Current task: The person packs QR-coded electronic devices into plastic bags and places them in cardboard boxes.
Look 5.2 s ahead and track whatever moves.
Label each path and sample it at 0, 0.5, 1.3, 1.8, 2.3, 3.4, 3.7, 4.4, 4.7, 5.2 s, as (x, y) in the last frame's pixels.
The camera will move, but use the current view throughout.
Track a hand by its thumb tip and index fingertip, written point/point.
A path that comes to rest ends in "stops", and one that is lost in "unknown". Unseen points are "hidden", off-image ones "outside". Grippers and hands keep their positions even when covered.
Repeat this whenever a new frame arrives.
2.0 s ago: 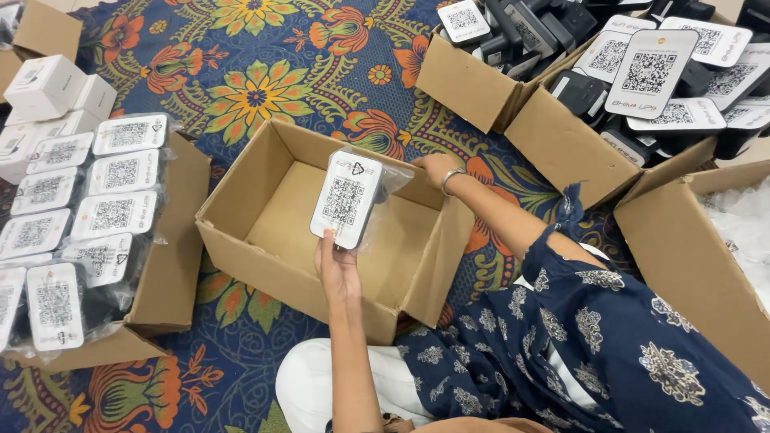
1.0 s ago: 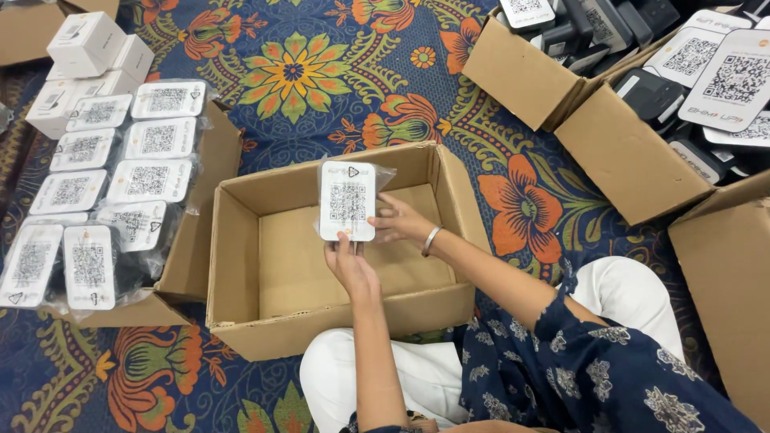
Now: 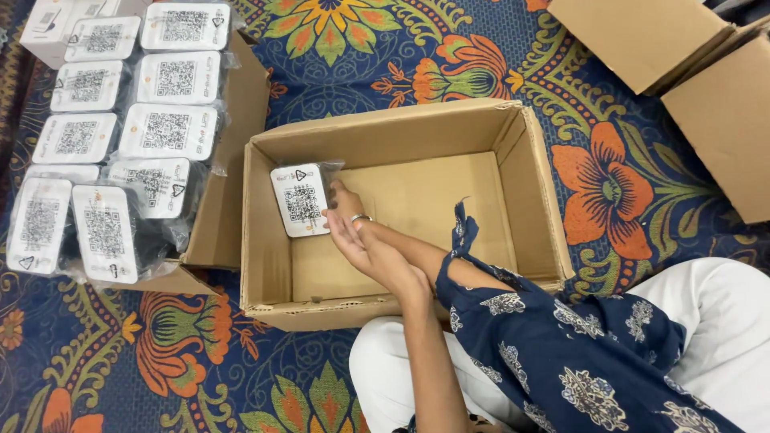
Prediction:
bagged QR code device: (302, 200) (293, 226) stops
cardboard box full of QR devices: (722, 126) (722, 126) outside outside outside (710, 157) outside outside stops
left hand: (358, 225)/(329, 212) (436, 215)/(415, 186) outside/(768, 211) (741, 142)/(703, 163) (746, 159)/(717, 167) (546, 183)/(541, 187) (594, 166)/(568, 148) outside outside outside
right hand: (336, 219)/(332, 184) (407, 230)/(395, 209) outside outside outside (641, 262)/(633, 256) (655, 269)/(655, 254) outside outside outside

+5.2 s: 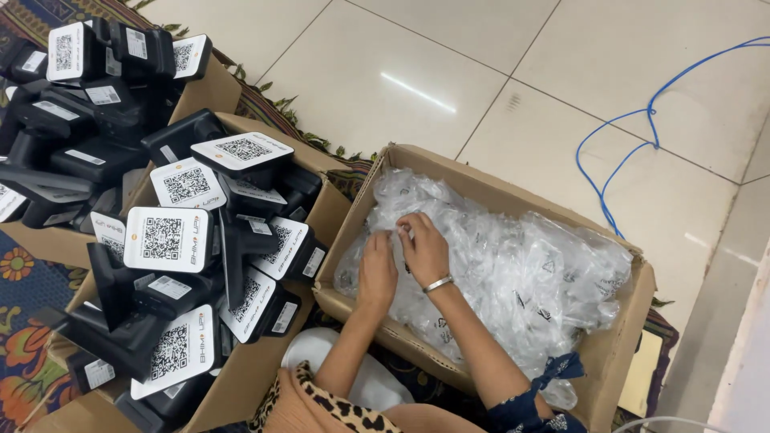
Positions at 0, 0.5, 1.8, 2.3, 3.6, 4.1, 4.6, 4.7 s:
clear plastic bag: (391, 226) (387, 224) (393, 234) (369, 253) (244, 355) outside outside outside
right hand: (400, 231)/(399, 225) (393, 235)/(394, 227) (394, 234)/(394, 229) (374, 250)/(374, 246) (293, 336)/(264, 337) outside outside outside

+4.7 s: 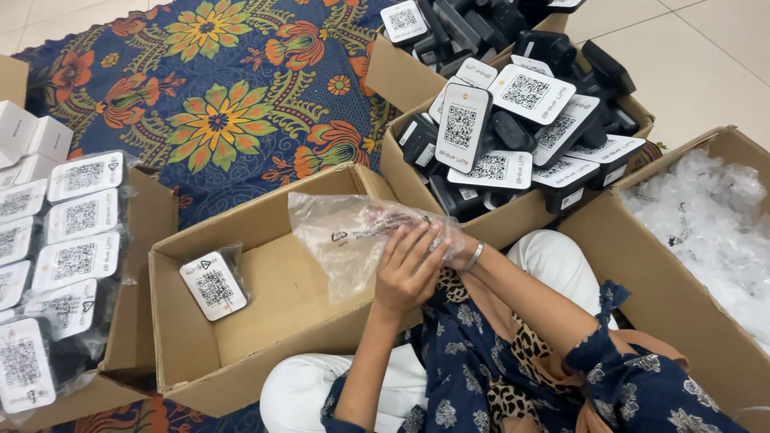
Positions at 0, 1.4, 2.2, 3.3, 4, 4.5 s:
clear plastic bag: (351, 238) (366, 217) (387, 228) (315, 246) (329, 241) (356, 257)
black QR code device with white face: (461, 126) (461, 126) (446, 116) (364, 230) (329, 241) (359, 264)
left hand: (438, 258)/(447, 238) (402, 232)/(372, 213) (361, 241)/(368, 220) (363, 246)/(367, 205) (362, 242)/(360, 197) (323, 226)/(315, 197)
right hand: (420, 229)/(396, 225) (403, 234)/(403, 195) (449, 84)/(469, 86) (394, 229)/(394, 225) (353, 233)/(361, 233) (339, 231)/(338, 231)

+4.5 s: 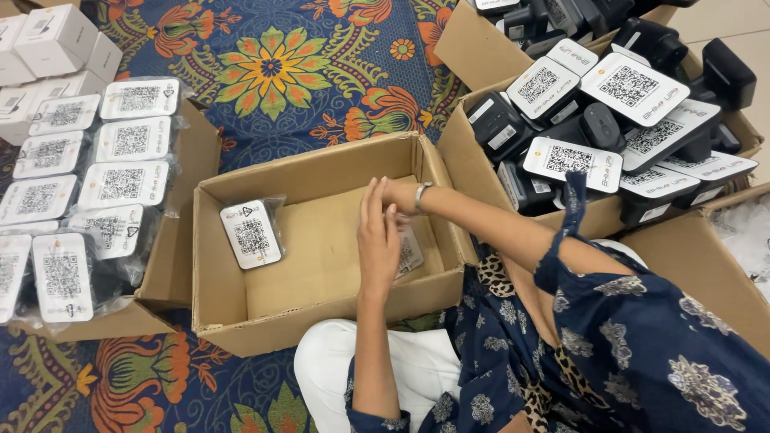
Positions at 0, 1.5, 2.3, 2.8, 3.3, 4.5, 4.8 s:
clear plastic bag: (404, 247) (385, 253) (393, 261) (396, 262) (342, 198) (301, 212) (300, 221)
black QR code device with white face: (405, 254) (395, 271) (399, 275) (399, 269) (337, 202) (299, 216) (297, 225)
left hand: (383, 210)/(380, 179) (358, 242)/(357, 234) (393, 248)/(383, 237) (398, 256)/(389, 239) (325, 223)/(328, 220) (304, 215)/(296, 210) (321, 198)/(319, 184)
right hand: (386, 214)/(385, 214) (397, 229)/(382, 216) (383, 230)/(384, 221) (389, 213)/(389, 218) (374, 209)/(392, 198) (313, 226)/(322, 209) (342, 231)/(345, 199)

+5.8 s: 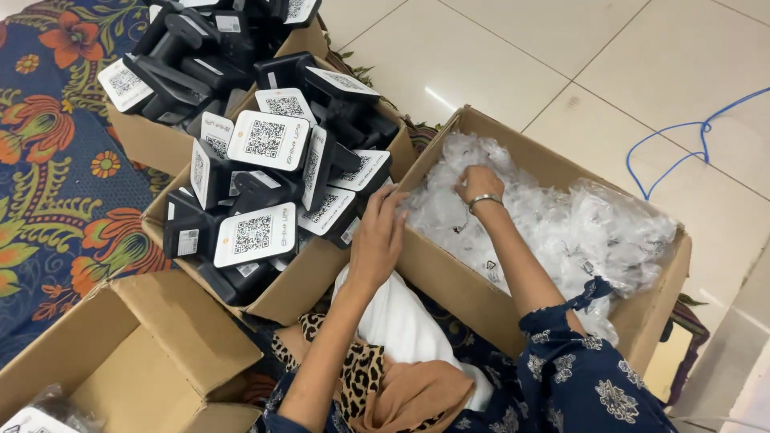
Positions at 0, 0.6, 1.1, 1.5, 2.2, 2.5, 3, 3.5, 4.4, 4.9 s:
clear plastic bag: (463, 174) (342, 205) (132, 341) (96, 340) (77, 356) (100, 357) (101, 362) (124, 366) (124, 401) (99, 408)
black QR code device with white face: (255, 235) (255, 235) (255, 235) (255, 235) (255, 235) (255, 235) (239, 225) (157, 302) (131, 359) (121, 388)
left hand: (401, 214)/(402, 195) (306, 254)/(252, 221) (72, 378)/(91, 368) (98, 410)/(118, 392) (126, 386)/(49, 414) (148, 382)/(139, 374) (147, 386)/(139, 361) (117, 385)/(103, 369) (62, 398)/(50, 377) (77, 416)/(58, 381)
right hand: (451, 188)/(470, 173) (385, 155)/(388, 155) (187, 262)/(189, 268) (158, 374)/(161, 349) (163, 333)/(146, 327) (169, 343)/(157, 313) (220, 259)/(195, 217) (104, 282)/(158, 253) (186, 310)/(195, 321) (162, 351)/(174, 337)

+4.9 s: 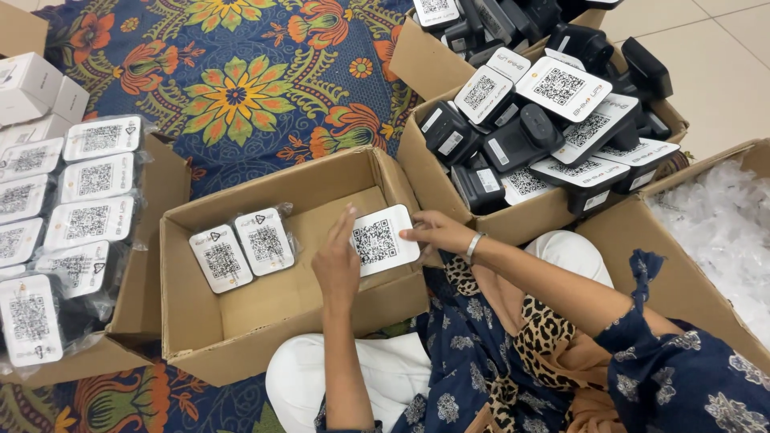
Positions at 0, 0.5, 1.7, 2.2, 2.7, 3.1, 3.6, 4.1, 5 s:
clear plastic bag: (361, 244) (349, 231) (371, 247) (368, 257) (358, 259) (350, 247) (350, 253) (353, 263) (360, 263)
black QR code device with white face: (381, 239) (344, 233) (371, 266) (373, 271) (363, 281) (362, 269) (357, 272) (354, 274) (362, 272)
left hand: (343, 241)/(353, 208) (375, 245)/(388, 209) (328, 246)/(337, 208) (325, 248)/(328, 236) (322, 254)/(325, 237) (299, 252)/(291, 242) (326, 252)/(310, 243) (337, 248)/(336, 244) (356, 241)/(347, 241)
right hand: (402, 232)/(399, 229) (379, 240)/(372, 232) (393, 228)/(375, 230) (407, 254)/(382, 260) (378, 212)/(378, 212) (362, 202)/(365, 181) (358, 241)/(353, 189) (349, 240)/(335, 220) (355, 229)/(357, 220)

